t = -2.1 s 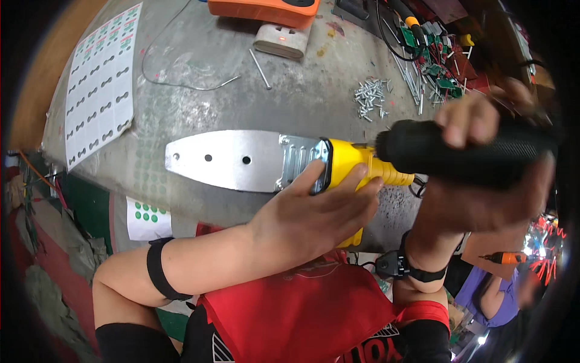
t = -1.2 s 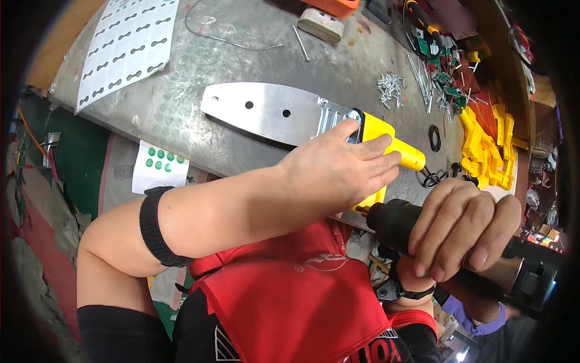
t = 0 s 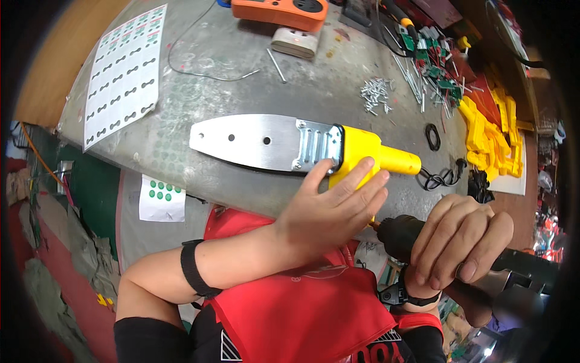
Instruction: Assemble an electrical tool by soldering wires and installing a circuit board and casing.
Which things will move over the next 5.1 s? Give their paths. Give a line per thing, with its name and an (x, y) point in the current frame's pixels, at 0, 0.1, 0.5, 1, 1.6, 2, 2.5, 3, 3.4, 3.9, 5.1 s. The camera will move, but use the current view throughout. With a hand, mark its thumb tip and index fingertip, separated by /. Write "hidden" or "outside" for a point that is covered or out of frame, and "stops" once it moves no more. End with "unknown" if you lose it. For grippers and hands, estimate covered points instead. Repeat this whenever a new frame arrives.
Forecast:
yellow pipe welder with metal plate: (322, 148) (321, 148) (319, 145) (336, 150) (335, 153) (337, 153) (341, 153) (339, 154) (329, 151) (343, 142) (350, 122)
dark green electric screwdriver: (462, 259) (459, 254) (466, 267) (490, 211) (452, 159) (443, 156) (442, 153) (441, 152) (490, 202) (488, 212) (488, 231)
teal-handled needle-nose pliers: hidden hidden hidden (459, 201) (459, 201) (459, 201) (459, 201) (459, 201) (459, 201) (459, 201) (444, 233)
left hand: (361, 212)/(379, 190) (363, 213)/(380, 193) (358, 216)/(379, 187) (317, 177)/(334, 111) (319, 181)/(329, 127) (322, 187)/(331, 127) (328, 189)/(331, 129) (329, 188)/(333, 130) (267, 184)/(291, 108) (279, 170)/(280, 121) (269, 153)/(263, 141)
right hand: (470, 294)/(466, 278) (467, 288)/(461, 273) (490, 281)/(490, 259) (523, 211)/(513, 184) (483, 162)/(470, 148) (476, 159)/(463, 143) (477, 157)/(464, 145) (476, 155)/(462, 139) (528, 201)/(512, 167) (478, 221)/(491, 215) (423, 249)/(446, 218)

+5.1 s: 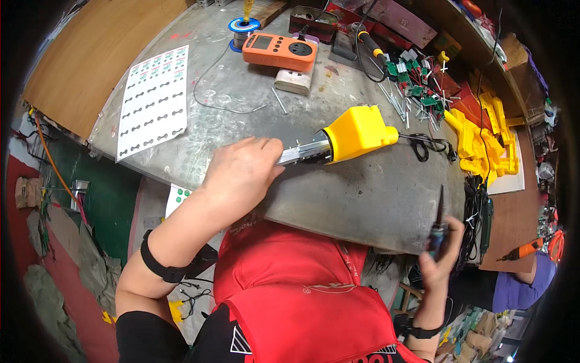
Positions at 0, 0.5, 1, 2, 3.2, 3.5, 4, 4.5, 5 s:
yellow pipe welder with metal plate: (337, 141) (342, 139) (346, 134) (343, 147) (325, 173) (324, 188) (338, 179) stops
dark green electric screwdriver: (487, 222) (487, 222) (487, 222) (487, 222) (478, 230) (479, 223) (512, 219) (438, 192) (434, 192)
teal-handled needle-nose pliers: (438, 231) (503, 319) (346, 176) (424, 228) (429, 219) (429, 219) (429, 219) hidden hidden
left hand: (275, 169)/(271, 159) (284, 168)/(279, 158) (284, 165)/(279, 156) (278, 166)/(282, 154) (315, 191)/(300, 150) (313, 202)/(306, 162) (322, 202)/(324, 157) (323, 204)/(329, 160) (328, 205)/(328, 160)
right hand: (420, 250)/(439, 218) (444, 235)/(446, 201) (344, 211)/(364, 178) (423, 256)/(432, 218) (479, 233)/(484, 233) (475, 229)/(489, 220) (525, 210)/(520, 199) (479, 170)/(464, 154) (474, 171)/(459, 157)

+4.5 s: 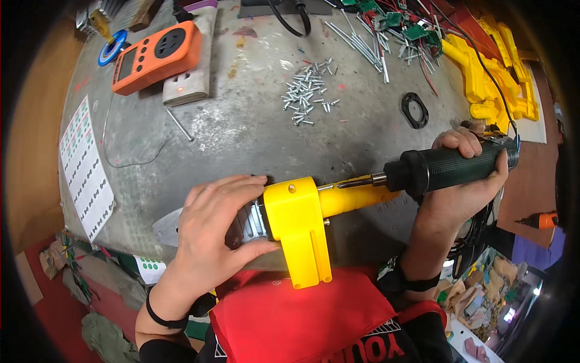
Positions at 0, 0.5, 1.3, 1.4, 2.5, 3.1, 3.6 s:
dark green electric screwdriver: (444, 168) (437, 167) (431, 165) (431, 166) (430, 198) stops
left hand: (273, 245)/(263, 192) (278, 249)/(263, 192) (281, 251)/(269, 192) (282, 252)/(268, 193) (272, 239)/(255, 185) (282, 240)/(259, 186) (285, 242)/(258, 184)
right hand: (504, 155)/(483, 128) (496, 155)/(475, 132) (487, 147)/(465, 131) (487, 147)/(465, 131) (488, 188)/(470, 168) (488, 190)/(471, 171) (491, 192)/(474, 175)

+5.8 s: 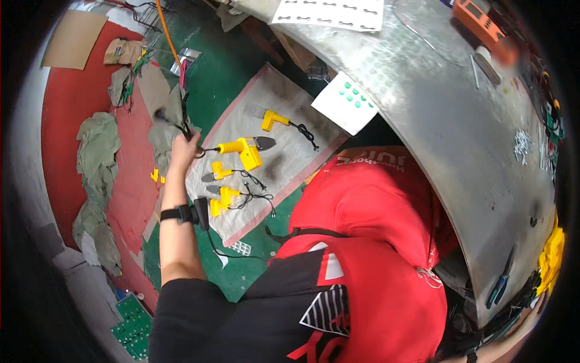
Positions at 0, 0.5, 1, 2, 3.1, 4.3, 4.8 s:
yellow pipe welder with metal plate: (246, 148) (219, 166) hidden hidden hidden hidden hidden
teal-handled needle-nose pliers: (500, 284) (500, 284) (500, 284) (506, 266) (508, 262) (505, 274) (505, 274)
black ring gasket: (533, 216) (533, 216) (533, 216) (533, 216) (533, 216) (530, 233) (512, 235)
left hand: (197, 134)/(196, 139) (247, 195)/(247, 191) outside outside outside (469, 209)/(510, 191) (485, 207)/(518, 193)

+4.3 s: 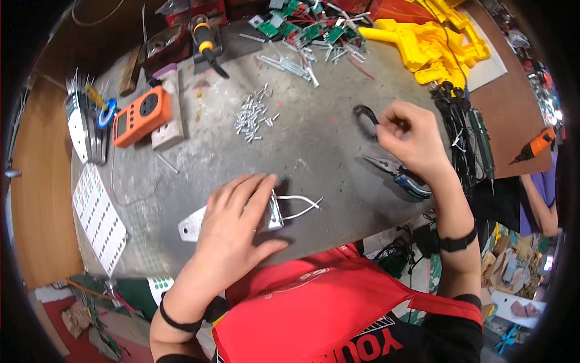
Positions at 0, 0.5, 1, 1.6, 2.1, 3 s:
teal-handled needle-nose pliers: (401, 177) (401, 177) (401, 177) (433, 129) (440, 137) hidden
metal heating plate with white wires: (234, 219) (227, 228) (253, 206) (246, 209) (246, 199) (246, 199)
black ring gasket: (367, 120) (332, 187) (315, 200) (291, 194) (295, 204) (295, 204)
yellow plastic handle casing: (403, 43) (403, 43) (403, 43) (403, 43) (456, 34) (189, 166)
left hand: (273, 239)/(273, 179) (279, 220)/(278, 167) (308, 230)/(318, 170) (292, 233)/(293, 188) (307, 248)/(306, 178) (159, 202)/(180, 162)
right hand: (380, 132)/(386, 130) (347, 192)/(357, 190) (318, 208)/(322, 195) (423, 129)/(433, 107) (452, 45)/(462, 28) (363, 84)/(371, 83)

